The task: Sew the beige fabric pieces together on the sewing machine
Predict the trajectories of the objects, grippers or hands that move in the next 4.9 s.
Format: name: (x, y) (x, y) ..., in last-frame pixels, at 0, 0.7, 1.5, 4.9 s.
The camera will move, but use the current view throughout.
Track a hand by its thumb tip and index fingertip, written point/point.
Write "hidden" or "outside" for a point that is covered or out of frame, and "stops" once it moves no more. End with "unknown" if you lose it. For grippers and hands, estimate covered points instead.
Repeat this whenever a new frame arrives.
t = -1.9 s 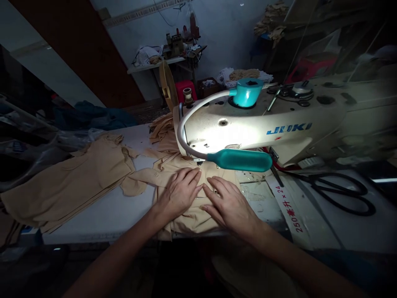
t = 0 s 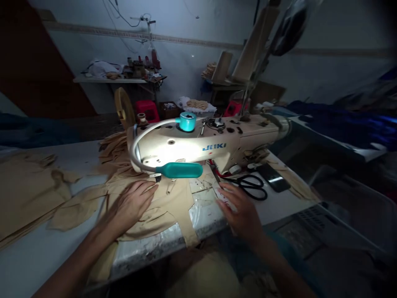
beige fabric garment: (154, 211) (155, 208) (155, 213) (162, 224)
left hand: (151, 195)/(160, 187) (151, 197)/(159, 187) (145, 198)/(159, 187) (124, 247)/(146, 223)
right hand: (220, 199)/(216, 190) (241, 186)/(246, 167) (170, 195)/(162, 189) outside

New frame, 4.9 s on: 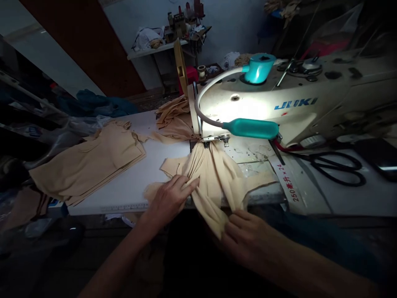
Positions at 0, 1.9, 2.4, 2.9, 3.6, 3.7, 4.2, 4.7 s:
left hand: (183, 190)/(199, 179) (178, 180)/(176, 168) (160, 156)/(157, 160) (167, 168)/(166, 161) (207, 210)/(211, 202) (207, 211)/(213, 203) (203, 186)/(209, 175) (204, 170)/(208, 158)
right hand: (230, 239)/(227, 246) (208, 215)/(214, 224) unknown

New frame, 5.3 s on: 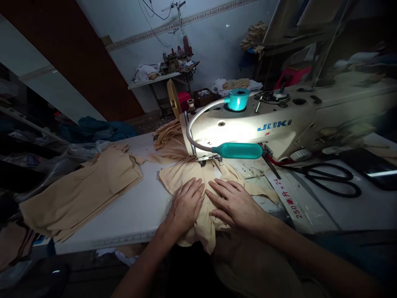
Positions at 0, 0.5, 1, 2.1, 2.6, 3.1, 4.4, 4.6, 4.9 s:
beige fabric garment: (205, 197) (202, 198) (205, 192) (199, 192) (198, 194) (197, 194) (200, 200) (200, 198) (196, 198)
left hand: (202, 197)/(206, 185) (198, 182)/(204, 173) (199, 219)/(202, 221) (200, 207)/(203, 211) (209, 220)/(216, 212) (208, 222)/(215, 212) (207, 223)/(211, 223) stops
right hand: (212, 210)/(206, 192) (207, 194)/(204, 180) unknown

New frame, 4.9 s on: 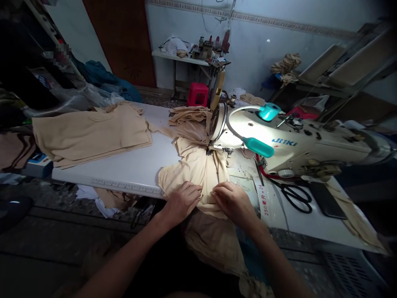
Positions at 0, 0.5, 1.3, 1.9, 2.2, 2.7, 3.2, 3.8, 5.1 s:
left hand: (200, 196)/(203, 197) (199, 199)/(200, 202) (202, 203)/(211, 205) (201, 205)/(205, 206) (203, 206)/(204, 208) (203, 208)/(208, 211) (204, 206)/(209, 210) (205, 189)/(211, 184) (203, 176)/(209, 169)
right hand: (216, 192)/(215, 194) (214, 222)/(217, 226) (217, 177)/(214, 170) (217, 186)/(211, 181) (217, 187)/(211, 182) (213, 192)/(209, 182) (215, 190)/(211, 179) (211, 195)/(207, 184) (208, 182)/(206, 170)

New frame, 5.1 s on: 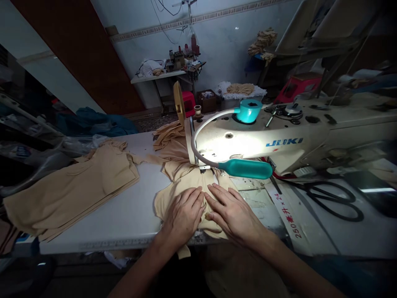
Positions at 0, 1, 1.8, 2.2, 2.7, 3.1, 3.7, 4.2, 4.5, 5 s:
beige fabric garment: (196, 195) (199, 199) (199, 196) (202, 202) (203, 203) (202, 194) stops
left hand: (201, 207)/(207, 194) (193, 223)/(198, 227) (194, 210)/(198, 199) (199, 201)/(198, 193) (203, 197)/(202, 199) (202, 205)/(207, 202) (206, 219)/(209, 207) (207, 216)/(212, 210) (205, 208)/(208, 209) (205, 220)/(211, 215)
right hand: (210, 212)/(204, 196) (207, 277)/(210, 278) (207, 208)/(213, 214) (208, 189)/(201, 185) (211, 195)/(206, 192) (218, 215)/(212, 212) (217, 217)/(207, 208) stops

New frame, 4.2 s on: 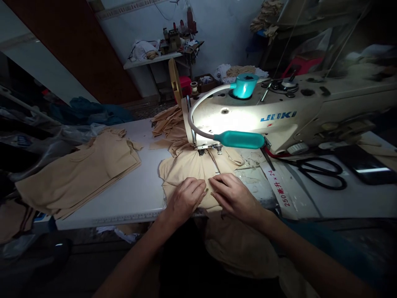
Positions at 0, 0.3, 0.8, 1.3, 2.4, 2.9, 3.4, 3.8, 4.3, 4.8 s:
beige fabric garment: (200, 172) (200, 174) (198, 174) (201, 174) (198, 173) (194, 169) (193, 166) (189, 185) (189, 184) (192, 184)
left hand: (206, 191)/(210, 186) (204, 185)/(206, 185) (204, 195)/(209, 191) (202, 191)/(204, 181) (193, 164)/(200, 157) (188, 150)/(193, 150) (183, 151)/(187, 150) (188, 168)/(196, 165) (190, 171)/(189, 158) (191, 171)/(190, 157)
right hand: (215, 192)/(207, 183) (215, 192)/(207, 183) (214, 193)/(205, 184) (214, 193)/(205, 183) (206, 169)/(202, 158) (201, 177)/(197, 167) (220, 169)/(208, 164) (212, 165)/(204, 161) (215, 166)/(211, 166) (216, 164)/(208, 156)

